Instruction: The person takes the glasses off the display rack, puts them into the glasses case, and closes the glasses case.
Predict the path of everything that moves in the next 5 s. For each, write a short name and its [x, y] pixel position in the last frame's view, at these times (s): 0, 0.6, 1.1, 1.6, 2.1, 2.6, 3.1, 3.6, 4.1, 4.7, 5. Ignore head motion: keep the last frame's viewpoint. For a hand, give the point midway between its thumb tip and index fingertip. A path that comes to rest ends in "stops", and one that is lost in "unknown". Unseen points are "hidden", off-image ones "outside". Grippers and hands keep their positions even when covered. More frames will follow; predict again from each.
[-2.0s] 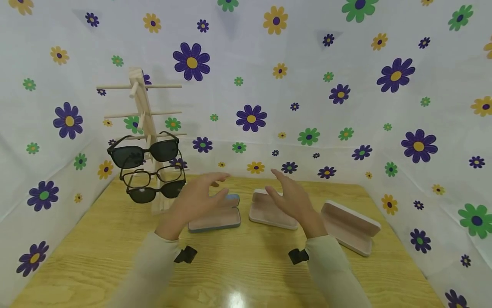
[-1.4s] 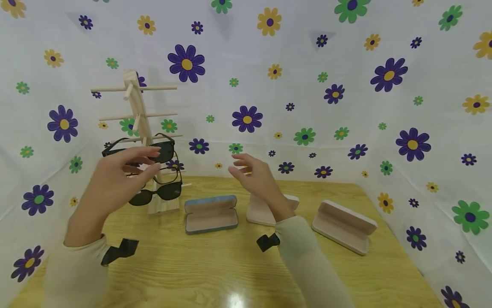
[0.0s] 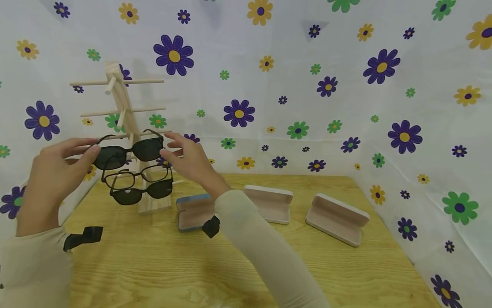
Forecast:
black sunglasses: [128, 151] [128, 152] [127, 149] [133, 147] [146, 147] [161, 148] [189, 159] [212, 175] [225, 185] [233, 198] [236, 204]
left hand: [104, 144] [101, 146] [96, 142] [99, 137] [112, 139] [130, 142] [165, 155] [191, 170] [201, 172] [211, 188] [214, 191]
right hand: [166, 142] [165, 144] [165, 141] [173, 140] [184, 139] [200, 140] [223, 146] [240, 158] [251, 168] [259, 181] [262, 187]

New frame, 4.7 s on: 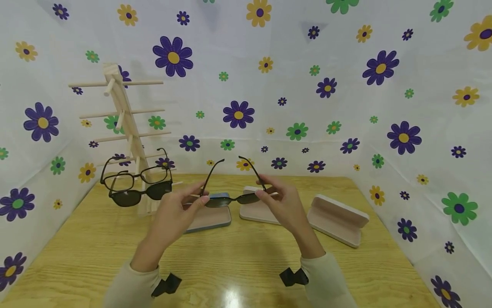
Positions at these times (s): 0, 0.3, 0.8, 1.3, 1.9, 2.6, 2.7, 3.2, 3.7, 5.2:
black sunglasses: [233, 199] [236, 205] [238, 210] [239, 212] [240, 213] [239, 215] stops
left hand: [210, 189] [213, 193] [216, 197] [220, 200] [219, 201] [218, 202] [219, 202] [218, 203] stops
right hand: [258, 182] [261, 188] [264, 195] [266, 196] [265, 198] [261, 203] [261, 204] [259, 207] stops

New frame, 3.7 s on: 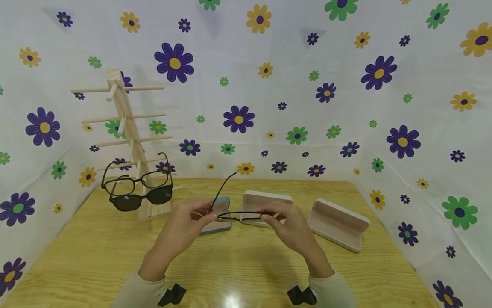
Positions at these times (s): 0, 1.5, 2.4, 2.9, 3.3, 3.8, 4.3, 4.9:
black sunglasses: [239, 219] [237, 220] [235, 220] [232, 220] [231, 221] [230, 219] [225, 219] [214, 221]
left hand: [219, 207] [218, 210] [218, 213] [215, 215] [213, 216] [212, 215] [208, 214] [198, 213]
right hand: [260, 212] [258, 214] [256, 213] [253, 213] [252, 214] [250, 213] [245, 211] [236, 212]

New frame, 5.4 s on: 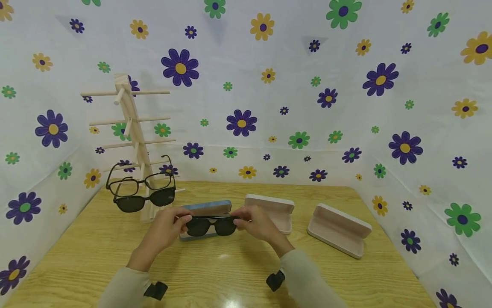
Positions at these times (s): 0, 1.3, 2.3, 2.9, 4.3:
left hand: [195, 215] [189, 218] [189, 219] [189, 221] [182, 211]
right hand: [234, 216] [230, 210] [229, 214] [226, 216] [232, 201]

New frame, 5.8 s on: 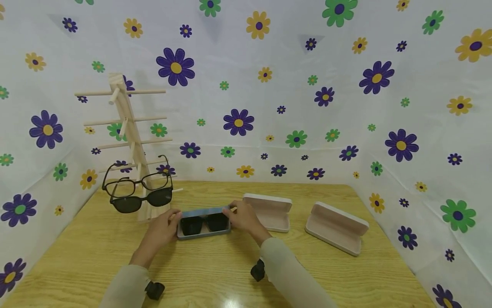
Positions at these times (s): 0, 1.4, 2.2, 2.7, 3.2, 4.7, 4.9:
black-framed clear eyeglasses: [138, 183] [138, 183] [138, 183] [138, 183] [138, 182] [154, 189] [160, 191]
left hand: [185, 211] [185, 225] [169, 210] [126, 183] [108, 174] [127, 192] [132, 197]
right hand: [227, 207] [229, 218] [220, 196] [198, 184] [176, 175] [186, 178] [191, 180]

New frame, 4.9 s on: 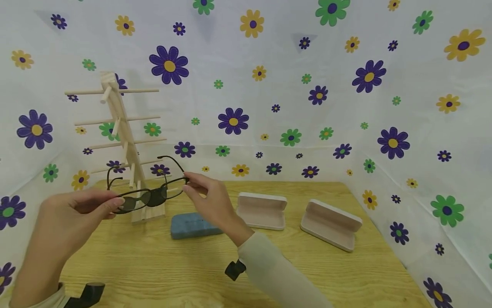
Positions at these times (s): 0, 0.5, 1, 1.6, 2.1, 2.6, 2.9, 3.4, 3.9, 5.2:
black-framed clear eyeglasses: [155, 191] [178, 209] [213, 214] [230, 215] [232, 218] [231, 219] [230, 219] [229, 217] [226, 218] [235, 214]
left hand: [126, 198] [152, 210] [188, 214] [206, 206] [205, 202] [206, 205] [205, 205] [206, 204] [202, 201] [218, 209]
right hand: [186, 180] [208, 195] [240, 198] [257, 200] [259, 202] [257, 205] [253, 207] [252, 212] [248, 215] [258, 208]

